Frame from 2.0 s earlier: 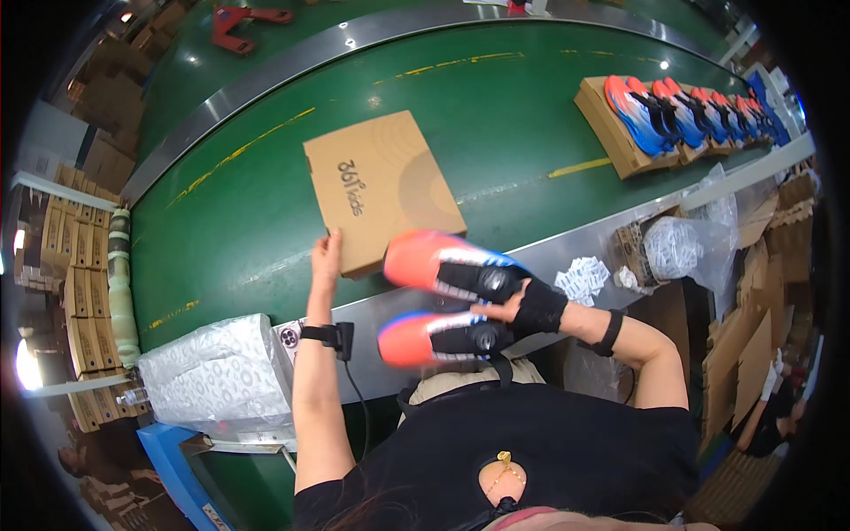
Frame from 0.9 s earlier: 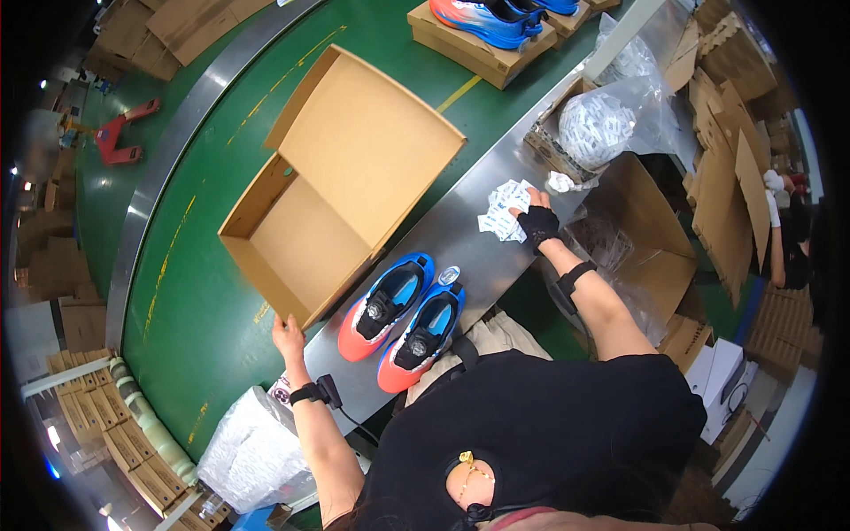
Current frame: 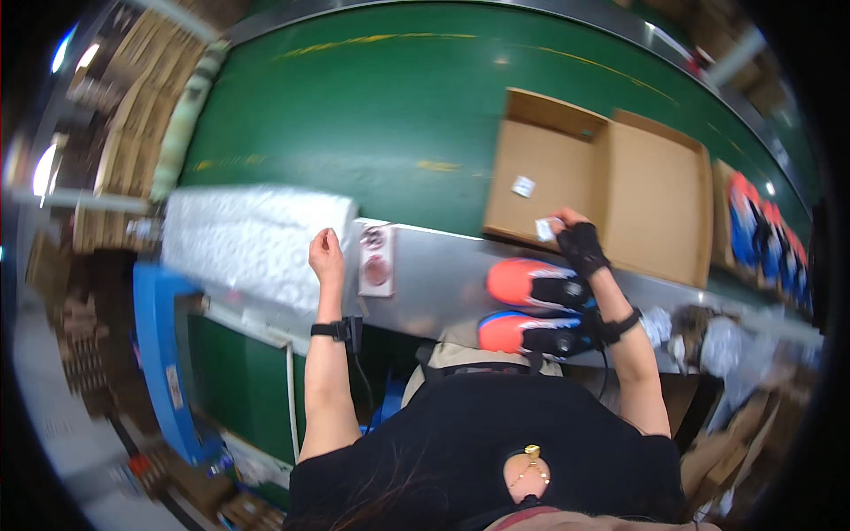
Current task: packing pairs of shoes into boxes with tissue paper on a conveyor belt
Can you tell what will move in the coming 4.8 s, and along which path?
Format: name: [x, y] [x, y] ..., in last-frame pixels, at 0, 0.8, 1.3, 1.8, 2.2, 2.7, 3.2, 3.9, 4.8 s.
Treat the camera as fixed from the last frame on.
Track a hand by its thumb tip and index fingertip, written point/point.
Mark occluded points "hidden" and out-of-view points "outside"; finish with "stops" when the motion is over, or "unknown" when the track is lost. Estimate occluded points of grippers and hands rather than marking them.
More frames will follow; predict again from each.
small white sachet: [546, 228] [535, 236] [505, 253] hidden hidden hidden hidden hidden hidden
white patterned tissue sheet: hidden [268, 242] [269, 261] [302, 239] [362, 208] [373, 217] [504, 137] [567, 224] [596, 182]
white patterned tissue sheet: hidden hidden hidden hidden hidden hidden [371, 205] [282, 211] [349, 144]
left hand: [332, 233]/[327, 231] [313, 260]/[312, 261] [252, 265]/[259, 261] [284, 272]/[295, 267] [349, 264]/[341, 248] [321, 263]/[322, 249] [351, 273]/[349, 274] [283, 287]/[275, 283] [475, 193]/[468, 204]
right hand: [553, 223]/[552, 220] [539, 230]/[537, 229] [509, 252]/[510, 255] [351, 265]/[348, 255] [382, 259]/[402, 263] [408, 234]/[420, 248] [628, 142]/[623, 149] [714, 253]/[723, 246] [571, 349]/[578, 340]

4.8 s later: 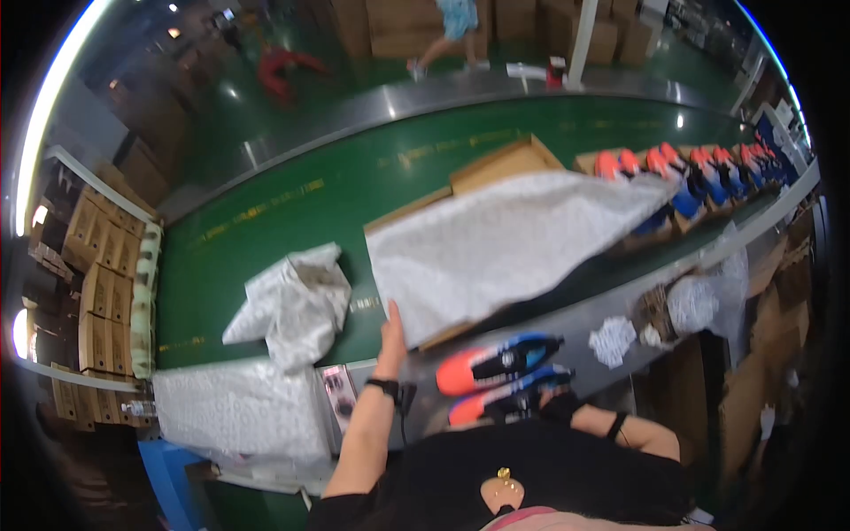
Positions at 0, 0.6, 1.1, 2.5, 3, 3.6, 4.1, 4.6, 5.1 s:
brown 361° kids shoebox: [471, 192] [471, 192] [471, 192] [473, 235] [429, 262] [266, 431] outside outside hidden
coral and blue sneaker: [507, 400] [454, 252] [446, 316] hidden hidden hidden hidden hidden hidden
white patterned tissue sheet: [498, 246] [477, 233] [457, 233] [490, 224] hidden hidden hidden hidden hidden
white patterned tissue sheet: [295, 305] [295, 305] [295, 305] [295, 305] [295, 305] [295, 305] [270, 310] [362, 310] [383, 307]
brown 361° kids shoebox: [591, 165] [591, 165] [591, 165] [591, 165] [591, 165] [591, 165] [591, 165] [591, 165] [576, 215]
left hand: [397, 308]/[399, 317] [333, 320]/[334, 318] [435, 274]/[428, 263] [413, 277]/[426, 286] [396, 296]/[407, 297] [282, 499]/[279, 477] [283, 469]/[276, 467] [392, 341]/[380, 306] [389, 323]/[382, 319]
right hand: [537, 398]/[540, 387] [476, 264]/[479, 271] [454, 278]/[453, 269] [519, 298]/[518, 295] [521, 315]/[498, 288] [395, 315]/[391, 285] [308, 301]/[312, 299] [468, 291]/[477, 292] [602, 247]/[605, 260]

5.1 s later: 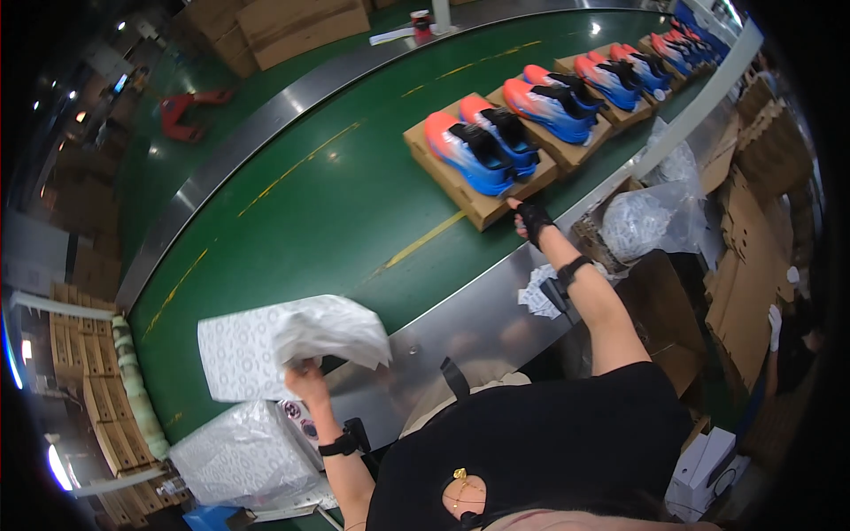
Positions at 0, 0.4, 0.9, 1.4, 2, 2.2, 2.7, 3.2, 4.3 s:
white patterned tissue sheet: [299, 342] [239, 328] [273, 317] [301, 315] [315, 286] [343, 280] [320, 252] [373, 249] [374, 187]
brown 361° kids shoebox: [475, 173] [466, 202] [446, 223] [446, 223] [403, 238] [430, 210] [368, 287] stops
coral and blue sneaker: [467, 154] [445, 197] [427, 234] [401, 354] stops
coral and blue sneaker: [501, 135] [487, 183] [467, 222] [422, 398] stops
left hand: [308, 356]/[302, 353] [274, 355]/[264, 359] [285, 343]/[279, 343] [326, 328]/[319, 322] [364, 287]/[354, 279] [375, 309]/[361, 292] [354, 304]/[322, 280] [379, 313]/[348, 285] [274, 414]/[270, 413]
right hand: [509, 200]/[518, 212] [463, 257]/[464, 270] [451, 246]/[454, 231] [420, 357]/[420, 348] [426, 303]/[428, 258] [495, 234]/[512, 223] [341, 342]/[361, 317] [355, 303]/[367, 291] [459, 130]/[451, 143]

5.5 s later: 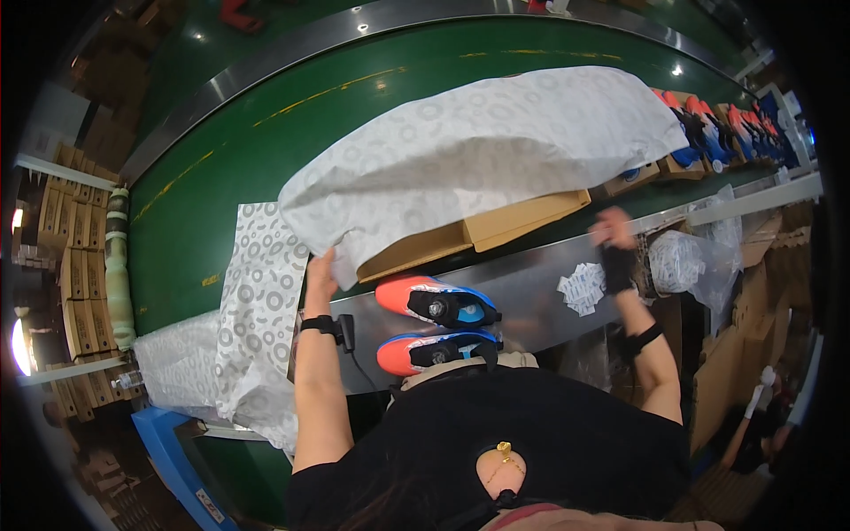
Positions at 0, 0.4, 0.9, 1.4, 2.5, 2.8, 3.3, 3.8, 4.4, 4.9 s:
white patterned tissue sheet: [478, 159] [470, 153] [432, 168] [437, 176] [443, 165] [443, 165] hidden hidden hidden hidden
brown 361° kids shoebox: [471, 232] [471, 232] [471, 232] [471, 232] [471, 232] [417, 161] [341, 208] [272, 257] outside outside
coral and blue sneaker: [437, 301] [437, 301] [437, 301] [437, 301] [379, 196] [405, 201] hidden hidden hidden hidden
coral and blue sneaker: [438, 353] [431, 343] [405, 182] hidden hidden hidden hidden hidden hidden hidden
left hand: [329, 249]/[332, 247] [361, 254]/[366, 250] [301, 261]/[304, 256] [428, 223]/[417, 201] [364, 196]/[378, 193] [405, 197]/[413, 210] [342, 253]/[342, 261] [320, 269]/[339, 258] [276, 457]/[258, 464] [295, 404]/[282, 400]
right hand: [604, 223]/[601, 218] [476, 349]/[478, 346] [423, 216]/[434, 209] [476, 227]/[478, 198] [492, 250]/[491, 242] [493, 223]/[492, 222] [422, 258]/[399, 244] [424, 254]/[390, 244] [436, 314]/[413, 292] [483, 306]/[467, 285]

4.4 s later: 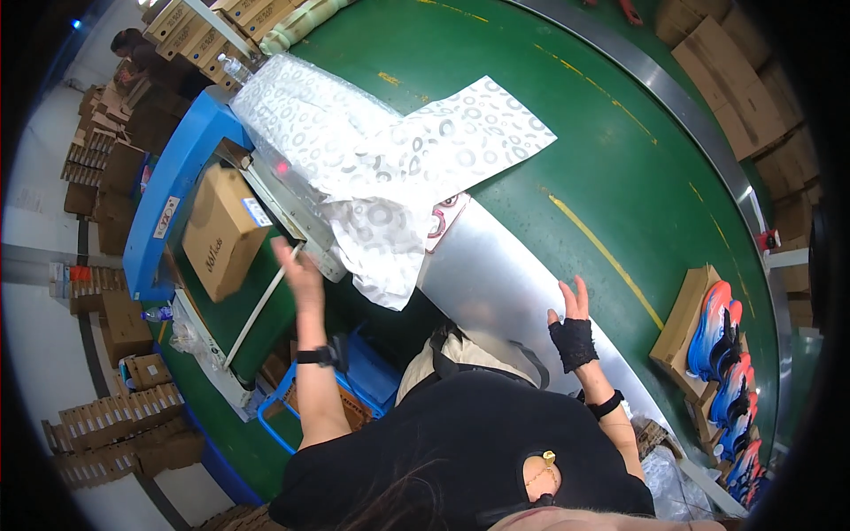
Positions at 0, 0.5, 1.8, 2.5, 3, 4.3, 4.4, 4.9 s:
white patterned tissue sheet: [418, 179] [422, 156] [593, 150] [590, 167] [582, 175] outside [532, 20] [633, 187]
brown 361° kids shoebox: [691, 332] [691, 332] [691, 332] [698, 319] [688, 294] [571, 256] stops
coral and blue sneaker: [711, 332] [711, 332] [612, 309] [525, 337] stops
coral and blue sneaker: [729, 344] [729, 344] [646, 310] [561, 316] stops
small white sachet: hidden hidden hidden hidden hidden hidden [642, 357] [659, 261]
left hand: [313, 252]/[279, 238] [373, 238]/[370, 224] [579, 218]/[609, 210] [577, 235]/[582, 217] [562, 245]/[573, 237] [470, 38]/[458, 1] [539, 68]/[545, 39] [652, 233]/[679, 219]
right hand: [554, 313]/[564, 283] [574, 344]/[585, 321] [608, 368]/[629, 347] [652, 318]/[657, 310] [701, 374]/[701, 365] [623, 372]/[624, 373] [642, 356]/[642, 355] [670, 272]/[673, 256]

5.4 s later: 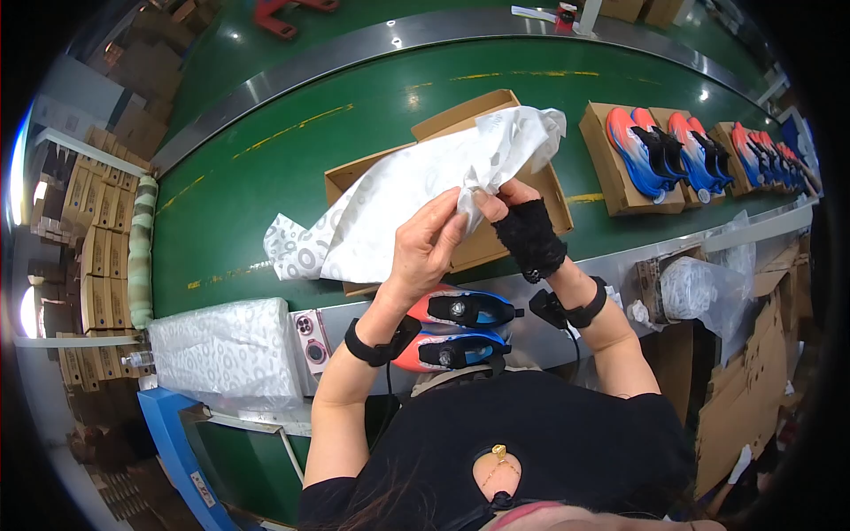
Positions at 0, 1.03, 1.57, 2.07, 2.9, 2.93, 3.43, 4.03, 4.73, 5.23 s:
white patterned tissue sheet: [418, 192] [414, 163] [477, 148] [443, 165] [423, 208] [421, 207] [384, 212] [376, 203] [341, 198] [341, 198]
white patterned tissue sheet: hidden [309, 219] [233, 284] [256, 340] [227, 324] stops
brown 361° kids shoebox: [458, 196] [458, 196] [458, 196] [458, 196] [458, 196] [458, 196] [458, 196] [458, 196] [458, 196] [402, 210]
coral and blue sneaker: [452, 352] [452, 352] [452, 352] [452, 352] [438, 356] [436, 355] [364, 212] hidden hidden hidden
coral and blue sneaker: [462, 309] [462, 309] [462, 309] [462, 309] [462, 309] [462, 309] [462, 309] [467, 308] [360, 253] [380, 217]
left hand: [468, 227]/[458, 192] [374, 244]/[371, 226] [217, 349]/[215, 353] [266, 398]/[263, 401] [311, 268]/[316, 265] [308, 271]/[314, 268] [262, 281]/[264, 278] [364, 263]/[362, 237] [338, 272]/[324, 247] [362, 222]/[372, 241]
right hand: [482, 193]/[473, 190] [494, 164]/[494, 172] [625, 162]/[620, 167] [637, 186]/[633, 196] [474, 379]/[481, 366] [472, 379]/[479, 366] [368, 246]/[381, 226] [406, 298]/[411, 297] [363, 287]/[336, 255] [420, 272]/[429, 272]

